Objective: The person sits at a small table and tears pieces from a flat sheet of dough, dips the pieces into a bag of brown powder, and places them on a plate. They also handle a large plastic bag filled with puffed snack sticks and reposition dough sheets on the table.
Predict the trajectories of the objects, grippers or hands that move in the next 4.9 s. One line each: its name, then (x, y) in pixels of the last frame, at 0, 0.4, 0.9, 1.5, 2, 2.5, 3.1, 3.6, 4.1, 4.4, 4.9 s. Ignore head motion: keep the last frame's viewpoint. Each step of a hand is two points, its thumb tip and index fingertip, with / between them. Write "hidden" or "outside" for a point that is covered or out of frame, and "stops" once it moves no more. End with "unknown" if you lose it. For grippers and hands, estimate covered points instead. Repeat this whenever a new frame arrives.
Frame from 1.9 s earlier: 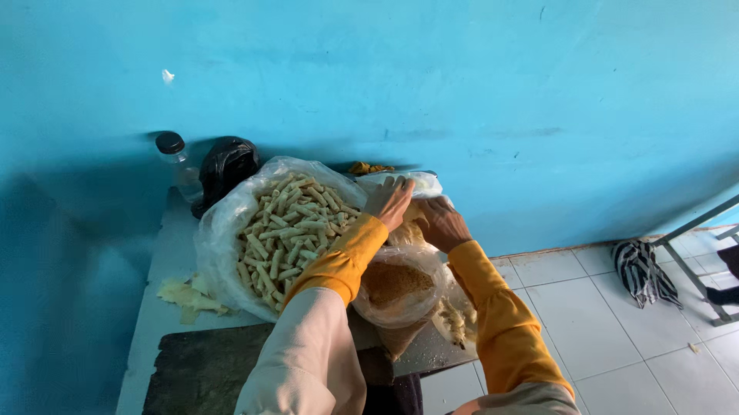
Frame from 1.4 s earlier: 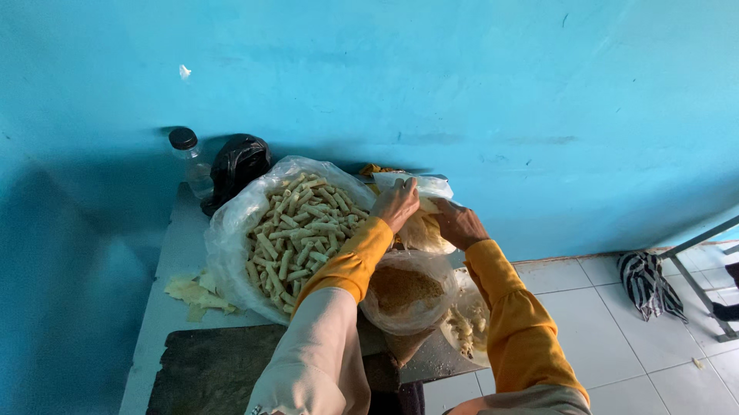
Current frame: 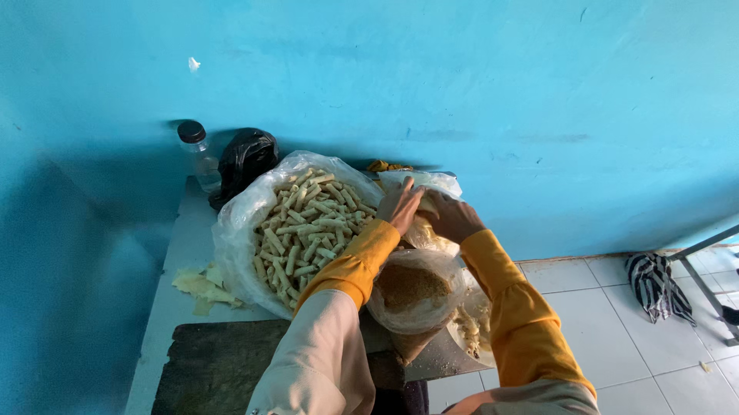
stack of round dough sheets: (427, 213) (429, 207) (436, 216) (570, 214) (418, 329) outside outside outside outside outside outside
left hand: (413, 197)/(428, 177) (411, 192)/(428, 171) (420, 181)/(432, 172) (413, 240)/(422, 244) (324, 358)/(360, 324) outside outside outside outside outside outside/(322, 389)
right hand: (410, 205)/(415, 182) (427, 216)/(427, 184) (457, 239)/(452, 207) (594, 233)/(593, 217) (467, 362)/(451, 324) outside outside/(332, 409) outside outside outside/(372, 407) outside

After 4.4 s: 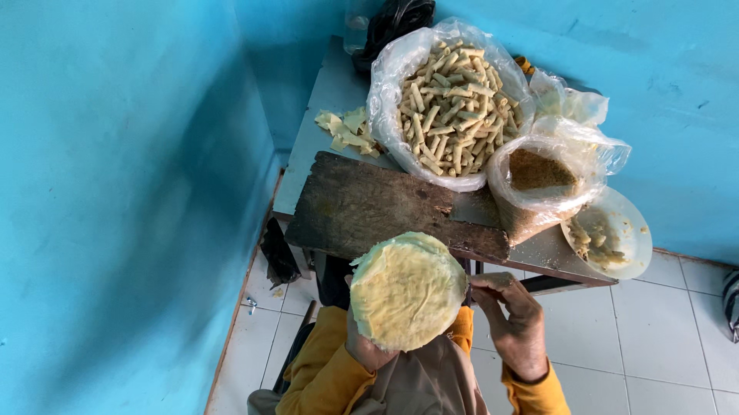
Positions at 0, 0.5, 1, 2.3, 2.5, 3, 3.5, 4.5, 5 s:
stack of round dough sheets: (408, 290) (419, 276) (425, 287) (396, 238) (396, 240) (399, 243) (392, 257) (310, 240) (312, 236)
torn piece of dough sheet: hidden hidden hidden (417, 234) (418, 236) (426, 245) (441, 253) (513, 295) (415, 227)
left hand: (358, 294)/(399, 276) (367, 269)/(418, 261) (375, 271)/(434, 268) (387, 244)/(393, 234) (392, 250)/(386, 227) (390, 242)/(393, 232) (369, 254)/(375, 247) (265, 235)/(281, 220) (261, 238)/(278, 216)
right hand: (479, 293)/(476, 279) (431, 278)/(416, 256) (448, 279)/(437, 269) (414, 251)/(416, 235) (412, 258)/(407, 240) (446, 246)/(439, 239) (455, 249)/(455, 245) (519, 276)/(517, 273) (427, 254)/(426, 232)

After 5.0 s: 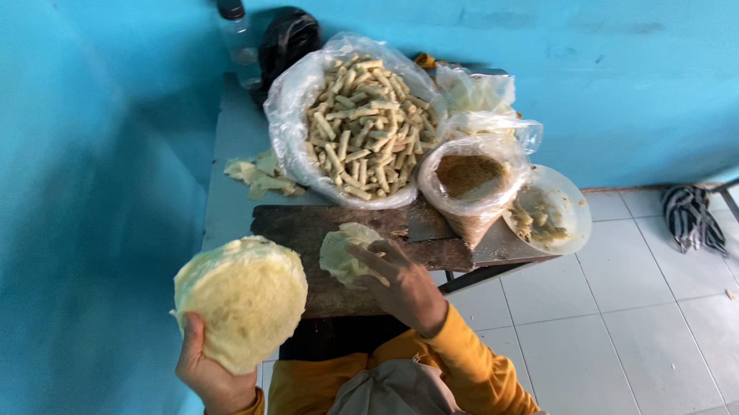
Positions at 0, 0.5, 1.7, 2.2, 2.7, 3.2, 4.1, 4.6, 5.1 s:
stack of round dough sheets: (241, 300) (277, 298) (303, 254) stops
torn piece of dough sheet: (351, 254) (367, 251) stops
large plastic bag of snack sticks: (358, 121) (358, 121) (358, 121) (359, 120) (352, 98) (339, 61) (340, 69) (343, 68) (343, 74)
left hand: (187, 316)/(205, 282) (221, 307)/(242, 280) (309, 160)/(283, 166) (315, 152)/(315, 164) (292, 102)/(305, 120) (256, 42)/(274, 39) (382, 103)/(289, 39) (384, 101)/(304, 17) (367, 123)/(304, 36)
right hand: (373, 274)/(366, 252) (588, 226)/(603, 216) (436, 99)/(435, 91) (420, 102)/(426, 100) (431, 56)/(424, 71) outside (425, 20)/(423, 22) (378, 96)/(373, 36) (382, 116)/(372, 55)

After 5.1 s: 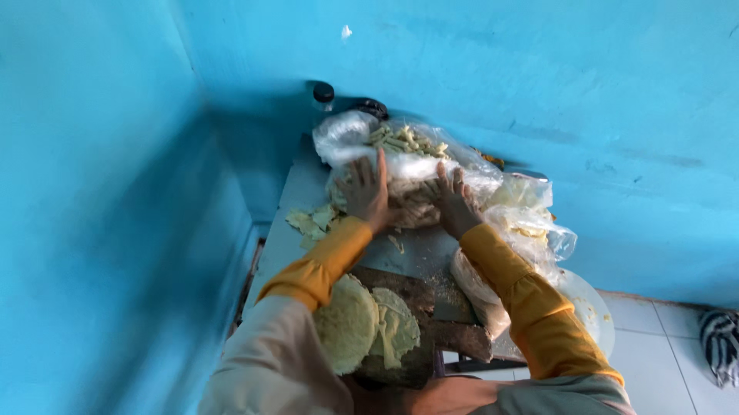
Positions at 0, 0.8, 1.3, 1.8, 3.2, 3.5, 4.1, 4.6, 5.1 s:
left hand: (416, 208)/(379, 132) (401, 234)/(413, 178) (407, 186)/(424, 142) (402, 214)/(409, 174) (377, 208)/(391, 176) (371, 184)/(376, 153) (390, 196)/(404, 186) (384, 173)/(395, 152) (366, 182)/(390, 152)
right hand: (430, 202)/(431, 153) (450, 122)/(441, 114) (445, 118)/(452, 83) (446, 230)/(438, 208) (383, 173)/(370, 157) (427, 156)/(420, 145) (479, 140)/(481, 143) (480, 170)/(492, 161) (426, 222)/(422, 156)

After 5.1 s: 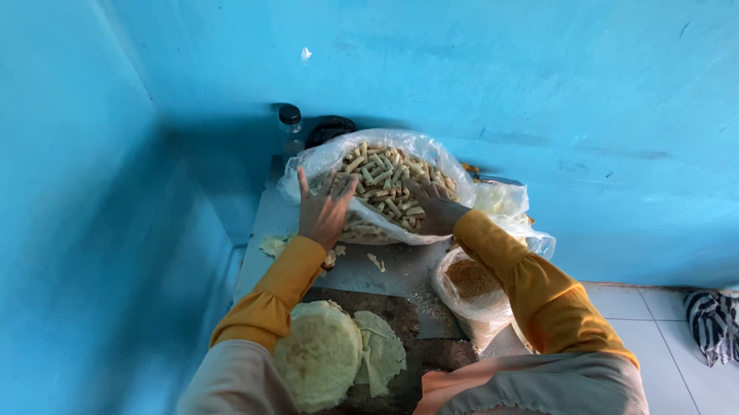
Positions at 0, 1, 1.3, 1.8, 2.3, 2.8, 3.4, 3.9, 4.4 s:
large kitchen knife: hidden hidden hidden hidden (474, 174) (486, 166) (369, 197) (234, 245) (249, 254)
left hand: (339, 199)/(360, 168) (325, 274)/(351, 236) (267, 312)/(282, 275) (285, 350)/(300, 321) (266, 399)/(268, 368) (278, 385)/(285, 356) (420, 261)/(424, 255) (258, 293)/(250, 291) (253, 278)/(244, 288)
right hand: (403, 234)/(394, 169) (493, 237)/(523, 194) (482, 238)/(516, 190) (507, 221)/(513, 198) (474, 179)/(476, 171) (513, 176)/(504, 159) (437, 263)/(413, 243) (461, 325)/(455, 283) (490, 357)/(514, 324)

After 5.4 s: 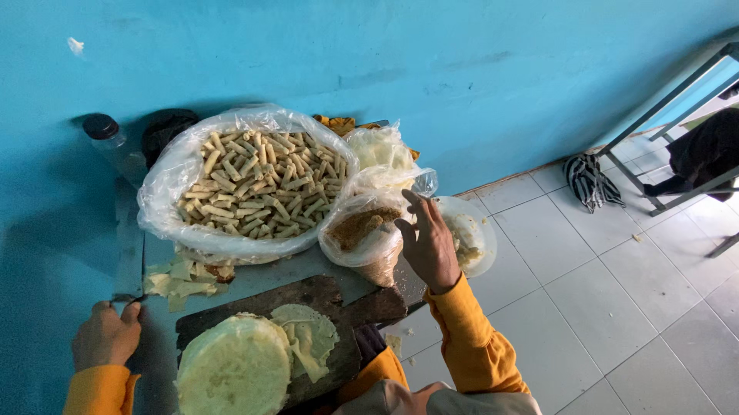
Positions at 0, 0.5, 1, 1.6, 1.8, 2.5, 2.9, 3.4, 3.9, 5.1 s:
stack of round dough sheets: (234, 368) (234, 368) (234, 368) (234, 368) (234, 368) (242, 357) (262, 345) (265, 349) (272, 348) (271, 332)
large kitchen knife: (128, 265) (139, 249) (154, 284) stops
plastic bag of brown powder: (366, 236) (365, 231) (371, 227) (366, 223) (365, 218) (365, 218) (365, 218) (368, 213) stops
translucent plastic bowl with paste: (464, 239) (464, 239) (464, 239) (464, 239) (449, 233) (431, 224) (431, 224) (431, 224) (437, 222) (416, 218)
dark wooden cutting board: (271, 347) (271, 347) (271, 347) (271, 347) (271, 347) (265, 333) (278, 325) stops
left hand: (144, 293)/(111, 309) (165, 276)/(137, 279) (334, 216)/(324, 230) (324, 235)/(310, 229) (297, 284)/(281, 264) (228, 395)/(182, 391) (264, 382)/(207, 375) (267, 384)/(211, 381) (277, 385)/(222, 383) (260, 325)/(232, 319)
right hand: (399, 223)/(405, 192) (393, 199)/(386, 175) (396, 183)/(395, 182) (488, 209)/(496, 192) (485, 236)/(496, 222) (372, 315)/(357, 288) (383, 307)/(375, 278) (378, 262)/(382, 234) (459, 247)/(475, 226) (317, 298)/(299, 280)

